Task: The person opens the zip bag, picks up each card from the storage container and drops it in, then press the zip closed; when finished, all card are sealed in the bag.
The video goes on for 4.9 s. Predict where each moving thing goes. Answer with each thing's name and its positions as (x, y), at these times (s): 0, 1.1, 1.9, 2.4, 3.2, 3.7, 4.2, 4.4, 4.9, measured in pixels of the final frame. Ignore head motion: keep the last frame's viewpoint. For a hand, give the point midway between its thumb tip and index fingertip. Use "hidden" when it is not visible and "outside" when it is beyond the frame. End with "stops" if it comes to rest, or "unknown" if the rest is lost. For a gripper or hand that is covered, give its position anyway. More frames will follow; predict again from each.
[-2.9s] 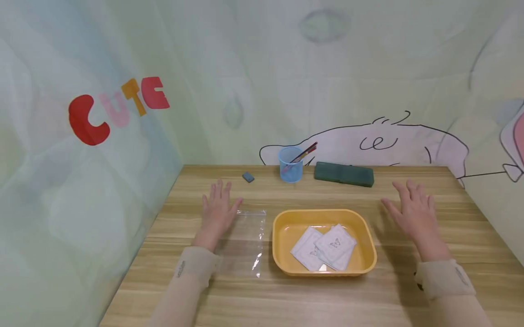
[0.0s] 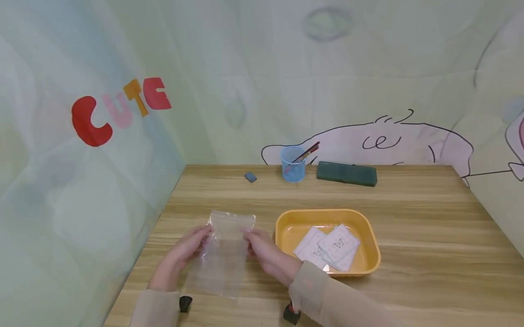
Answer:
clear zip bag: (224, 253) (277, 239) (296, 219) (296, 193) (308, 200) (308, 217) (307, 220) (308, 220) (297, 210)
left hand: (203, 228) (250, 211) (274, 190) (303, 204) (302, 210) (297, 220) (294, 222) (296, 218) (290, 211)
right hand: (233, 231) (292, 227) (313, 207) (314, 196) (302, 214) (301, 226) (297, 222) (300, 217) (311, 205)

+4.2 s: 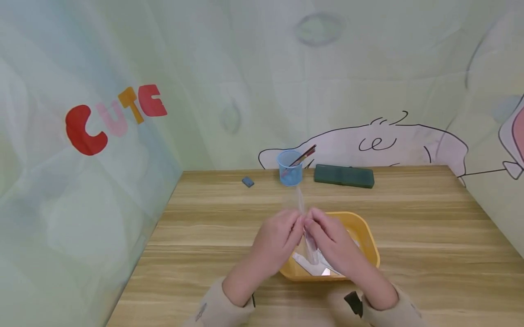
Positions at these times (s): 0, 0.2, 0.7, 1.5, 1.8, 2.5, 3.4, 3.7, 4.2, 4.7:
clear zip bag: (305, 223) (306, 224) (295, 214) (286, 208) (282, 210) (278, 214) (261, 219) stops
left hand: (291, 226) (293, 221) (287, 215) (303, 222) (291, 220) (282, 218) (260, 222) stops
right hand: (294, 225) (297, 220) (308, 208) (292, 216) (290, 218) (296, 220) (331, 242) (328, 246) (322, 242) (329, 228)

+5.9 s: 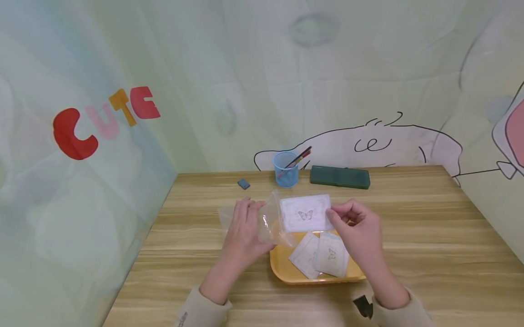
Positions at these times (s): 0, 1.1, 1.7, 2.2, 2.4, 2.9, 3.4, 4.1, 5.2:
white butterfly card: (305, 213) (276, 228) (270, 229) (253, 225) (252, 225) (252, 227) (253, 227) (254, 227) (259, 226)
white butterfly card: (332, 254) (332, 254) (332, 254) (332, 254) (330, 253) (325, 254) (323, 254) (331, 235) (295, 216)
left hand: (261, 222) (267, 225) (265, 227) (251, 223) (251, 223) (250, 226) (251, 226) (252, 225) (260, 225)
right hand: (319, 209) (283, 225) (284, 226) (322, 244) (321, 249) (318, 250) (322, 239) (333, 227) (307, 223)

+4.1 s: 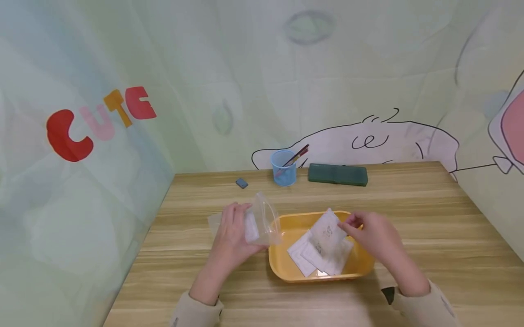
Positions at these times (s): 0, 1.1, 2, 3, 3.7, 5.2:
white butterfly card: (328, 233) (292, 215) (269, 226) hidden hidden hidden
white butterfly card: (325, 260) (325, 260) hidden (320, 250) (319, 245) (305, 219)
left hand: (250, 224) (258, 224) (264, 226) (252, 227) (252, 228) (257, 228)
right hand: (331, 225) (304, 222) (273, 230) (316, 243) (317, 235) (316, 218)

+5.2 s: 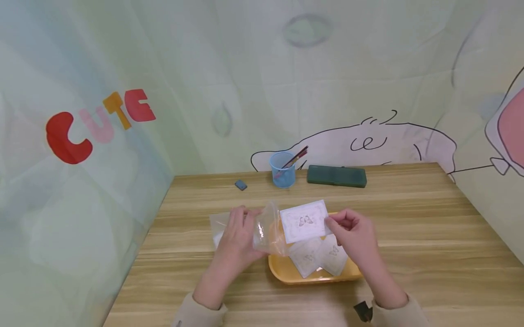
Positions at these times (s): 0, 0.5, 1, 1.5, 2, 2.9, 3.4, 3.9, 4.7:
white butterfly card: (305, 221) (285, 227) (272, 230) (269, 230) (266, 227) (263, 228) (263, 228) (263, 228) hidden
white butterfly card: (333, 254) (333, 254) (333, 254) (333, 254) (330, 252) (328, 251) (321, 215) (299, 217) (275, 224)
right hand: (316, 219) (296, 225) (281, 230) (290, 226) (329, 245) (324, 235) (329, 209) (311, 211) (285, 217)

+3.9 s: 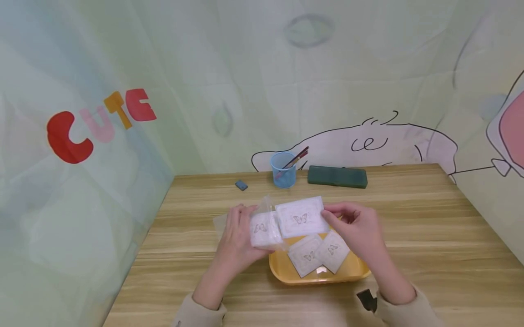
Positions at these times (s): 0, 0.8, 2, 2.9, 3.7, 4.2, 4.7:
white butterfly card: (300, 217) (277, 225) hidden hidden hidden hidden hidden
white butterfly card: (333, 251) (333, 251) (333, 251) (324, 252) (318, 223) (312, 211) (297, 218)
right hand: (312, 211) (286, 218) (315, 227) (316, 245) (320, 212) (321, 202) (306, 208)

